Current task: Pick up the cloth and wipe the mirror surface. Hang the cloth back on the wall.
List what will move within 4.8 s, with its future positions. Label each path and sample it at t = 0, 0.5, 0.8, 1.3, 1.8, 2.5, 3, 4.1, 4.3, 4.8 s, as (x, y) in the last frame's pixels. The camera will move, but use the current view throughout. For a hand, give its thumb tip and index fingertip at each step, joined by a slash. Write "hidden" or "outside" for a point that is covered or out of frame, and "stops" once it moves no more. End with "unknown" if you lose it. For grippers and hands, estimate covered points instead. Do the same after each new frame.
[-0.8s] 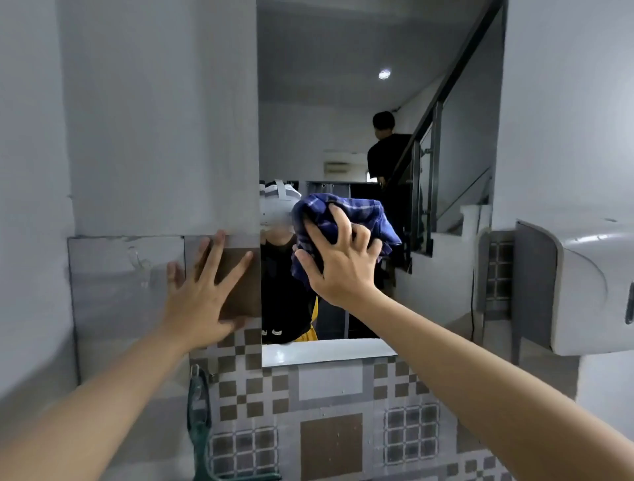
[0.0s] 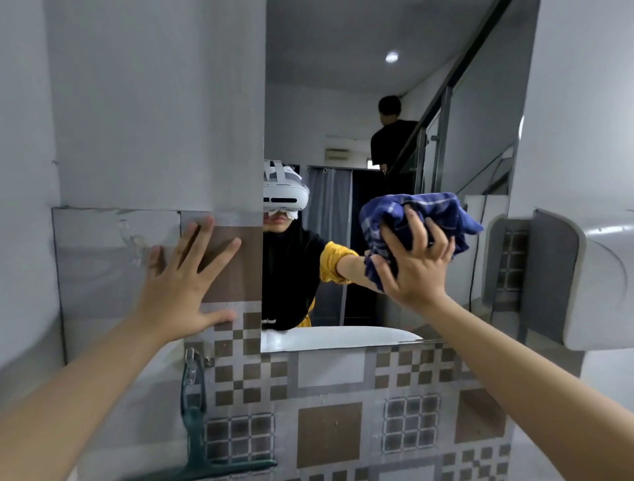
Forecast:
blue plaid cloth: (416, 231) (477, 266) (419, 270) (314, 262) (440, 272) (394, 328) (281, 335) (183, 347) (177, 322) (128, 282)
left hand: (236, 320)/(235, 240) (244, 318)/(235, 239) (238, 320)/(235, 239) (238, 320)/(235, 238) (237, 319)/(234, 240) (237, 320)/(235, 239) (241, 305)/(237, 236) (155, 329)/(131, 290) (161, 322)/(133, 260) (71, 249)/(98, 216)
right hand: (376, 252)/(384, 226) (448, 259)/(469, 241) (385, 264)/(404, 246) (275, 301)/(273, 272) (405, 292)/(412, 268) (368, 319)/(392, 305) (253, 346)/(263, 316) (169, 301)/(175, 261) (167, 278)/(158, 242) (149, 231)/(130, 200)

